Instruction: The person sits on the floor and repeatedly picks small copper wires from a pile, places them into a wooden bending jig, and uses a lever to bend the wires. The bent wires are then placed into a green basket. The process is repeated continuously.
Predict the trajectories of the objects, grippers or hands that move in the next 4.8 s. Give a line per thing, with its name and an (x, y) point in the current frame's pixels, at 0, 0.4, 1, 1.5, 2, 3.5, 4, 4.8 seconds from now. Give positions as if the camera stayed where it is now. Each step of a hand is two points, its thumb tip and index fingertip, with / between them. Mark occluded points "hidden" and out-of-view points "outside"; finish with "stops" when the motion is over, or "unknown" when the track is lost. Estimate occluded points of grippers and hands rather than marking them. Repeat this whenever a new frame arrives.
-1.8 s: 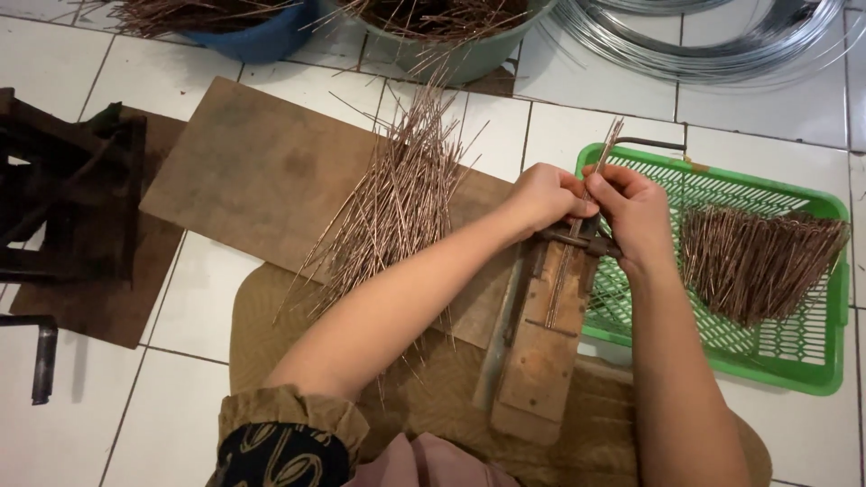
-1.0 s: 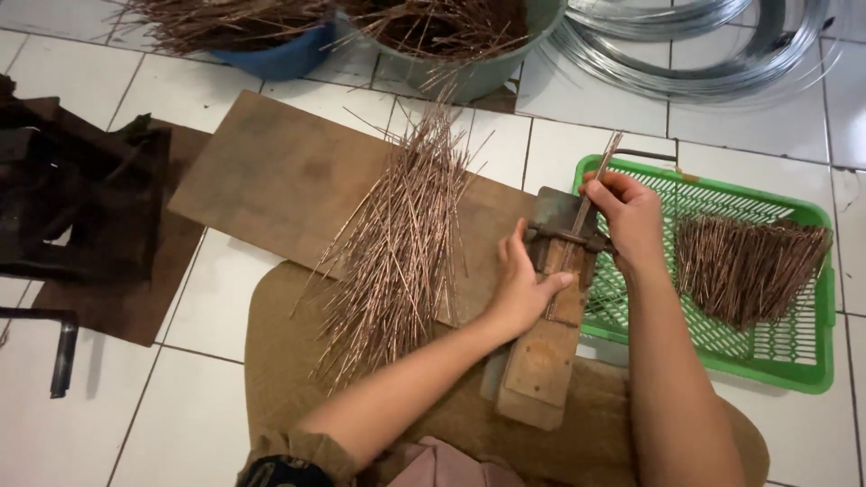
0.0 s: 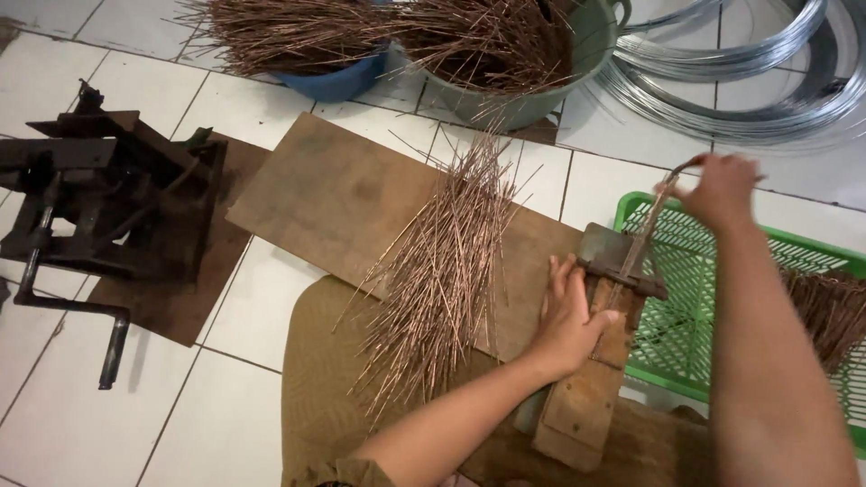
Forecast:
bent metal lever handle: (674, 174) (746, 162) (683, 396) (667, 391) (758, 174) (654, 190) stops
small bunch of copper wires: (636, 250) (648, 252) (591, 347) (586, 344) (598, 334) (629, 322) (628, 243) hidden
left hand: (613, 311)/(582, 272) (612, 303)/(583, 261) (612, 310)/(567, 254) (607, 304)/(557, 250) (616, 307)/(558, 246) (622, 313)/(617, 263) (589, 312)/(604, 253) (600, 310)/(621, 265)
right hand: (650, 189)/(696, 173) (811, 85)/(848, 113) outside outside outside (639, 378)/(633, 368) (628, 275)/(632, 261) (636, 280)/(628, 281)

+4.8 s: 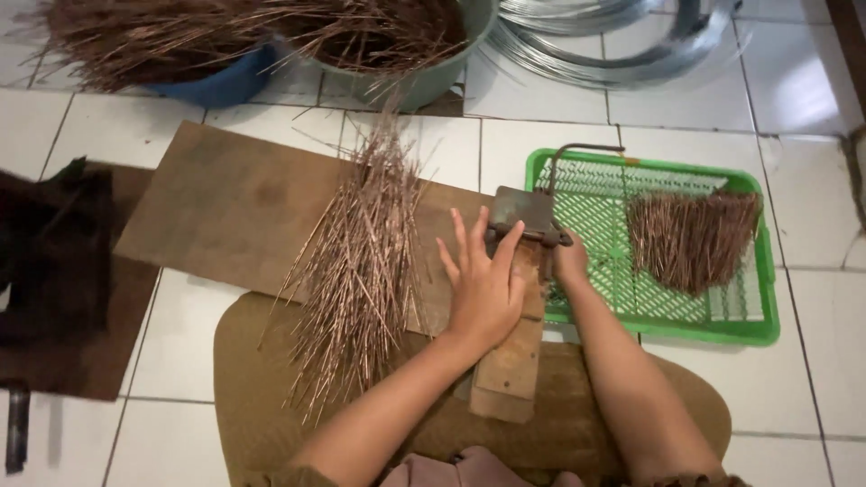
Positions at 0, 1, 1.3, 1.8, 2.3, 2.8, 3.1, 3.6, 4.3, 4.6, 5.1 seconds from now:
small bunch of copper wires: hidden hidden hidden hidden hidden (331, 299) (410, 330) (448, 292) (443, 294) (441, 299) (411, 306)
left hand: (513, 270)/(524, 223) (372, 280)/(318, 254) (359, 263)/(318, 254) (343, 250)/(331, 247) (324, 248)/(326, 243) (324, 266)/(334, 255) (396, 320)/(407, 305) (450, 334)/(464, 310) (441, 347)/(456, 338) (404, 347)/(418, 341) (385, 281)/(386, 262)
right hand: (556, 235)/(550, 238) (506, 238)/(499, 233) (488, 250)/(479, 247) (451, 280)/(433, 275) (420, 306)/(418, 299) (420, 308)/(416, 299) (415, 301)/(405, 293) (452, 296)/(439, 248) (449, 262)/(424, 266) (468, 250)/(458, 251) (459, 332)/(436, 285)

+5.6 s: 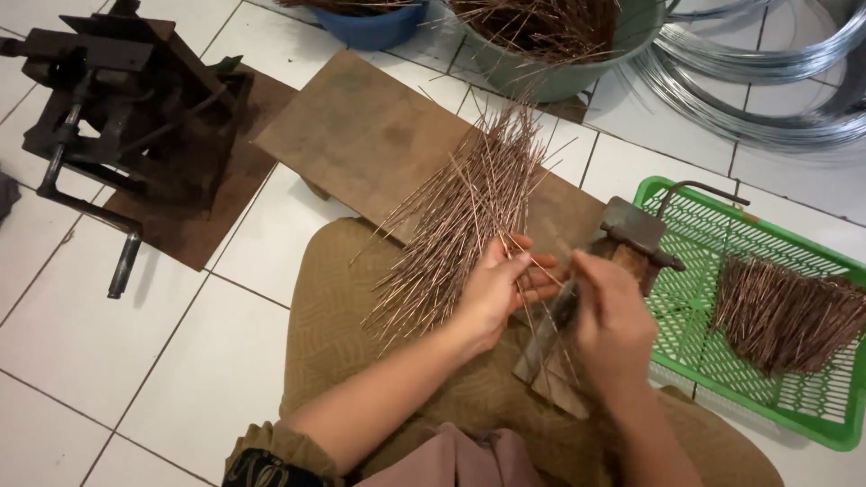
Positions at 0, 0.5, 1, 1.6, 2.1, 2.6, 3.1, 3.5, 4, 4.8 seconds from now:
small bunch of copper wires: (544, 287) (534, 290) (578, 263) (681, 226) (628, 236) (611, 244) (621, 248) (620, 244) (637, 220) (670, 225)
left hand: (524, 253)/(531, 241) (516, 249)/(519, 220) (557, 223)/(568, 205) (692, 245)/(724, 228) (637, 212)/(645, 189) (618, 218)/(622, 193) (585, 221)/(586, 200) (513, 213)/(484, 166) (646, 234)/(673, 210) (683, 240)/(713, 217)
right hand: (579, 282)/(579, 257) (650, 275)/(667, 252) (596, 316)/(588, 287) (633, 301)/(631, 277) (643, 303)/(629, 277) (629, 305)/(610, 291) (641, 297)/(624, 286) (640, 296)/(626, 283) (623, 303)/(616, 287) (633, 304)/(624, 281)

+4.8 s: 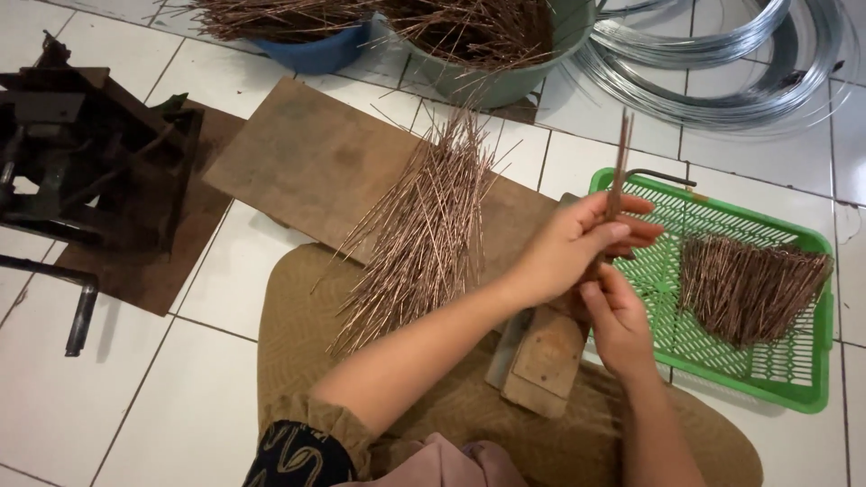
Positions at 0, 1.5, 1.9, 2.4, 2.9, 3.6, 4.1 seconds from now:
small bunch of copper wires: (613, 210) (697, 130) (630, 161) (601, 216) (597, 225) stops
left hand: (622, 223)/(646, 199) (701, 144)/(710, 134) (641, 151)/(641, 154) (621, 203)/(613, 195) (617, 210)/(611, 211) (614, 209)/(606, 192) (594, 272)/(545, 215)
right hand: (592, 290)/(581, 269) (633, 199)/(631, 188) (606, 202)/(600, 200) (650, 175)/(635, 178) (619, 183)/(615, 179) (619, 186)/(617, 178) (633, 178)/(616, 178)

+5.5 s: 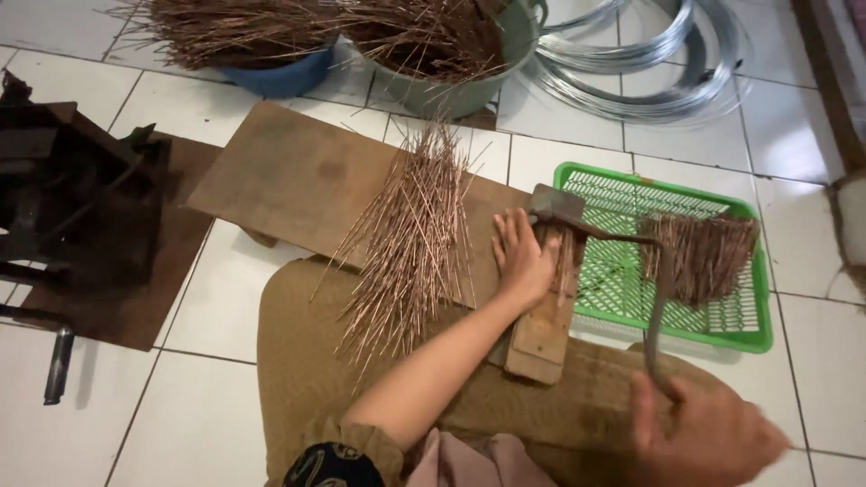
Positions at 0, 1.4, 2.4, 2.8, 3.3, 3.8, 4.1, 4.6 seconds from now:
bent metal lever handle: (664, 268) (623, 306) (616, 143) (593, 162) (581, 163) stops
small bunch of copper wires: (564, 264) (551, 278) (563, 254) (565, 257) (570, 259) (556, 210) (650, 230) hidden
left hand: (554, 236)/(516, 207) (562, 251)/(522, 202) (570, 246)/(553, 197) (571, 247)/(570, 210) (581, 253)/(566, 211) (556, 266)/(538, 200) (586, 290)/(559, 209) (599, 280)/(557, 210)
right hand: (640, 363)/(668, 382) (576, 437)/(609, 432) (643, 119)/(651, 99) (617, 178)/(626, 159) (569, 307)/(576, 299) (556, 235)/(561, 228) (634, 243)/(639, 241) (574, 250)/(572, 249)

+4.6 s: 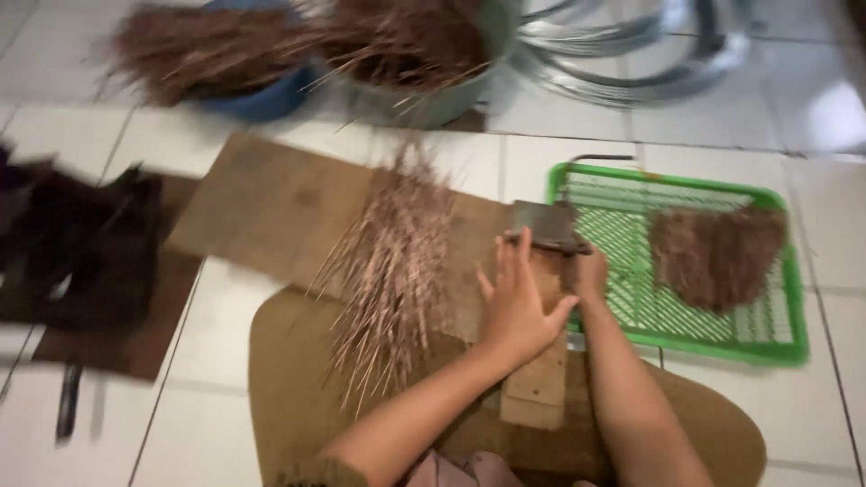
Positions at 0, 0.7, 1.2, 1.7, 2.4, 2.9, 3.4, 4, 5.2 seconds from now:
small bunch of copper wires: hidden hidden hidden (457, 225) (559, 184) (543, 241) (503, 268) (525, 294) (599, 121)
left hand: (573, 304)/(523, 227) (389, 248)/(366, 214) (377, 259)/(388, 231) (404, 273)/(398, 253) (544, 265)/(561, 243) (540, 270)/(557, 244) (483, 243)/(493, 233) (507, 255)/(521, 244) (598, 139)/(619, 111)
right hand: (569, 253)/(568, 251) (482, 234)/(487, 222) (431, 229)/(450, 232) (457, 229)/(458, 226) (546, 284)/(542, 259) (535, 307)/(523, 296) (540, 313)/(518, 300) (567, 303)/(520, 320) (555, 188)/(551, 189)

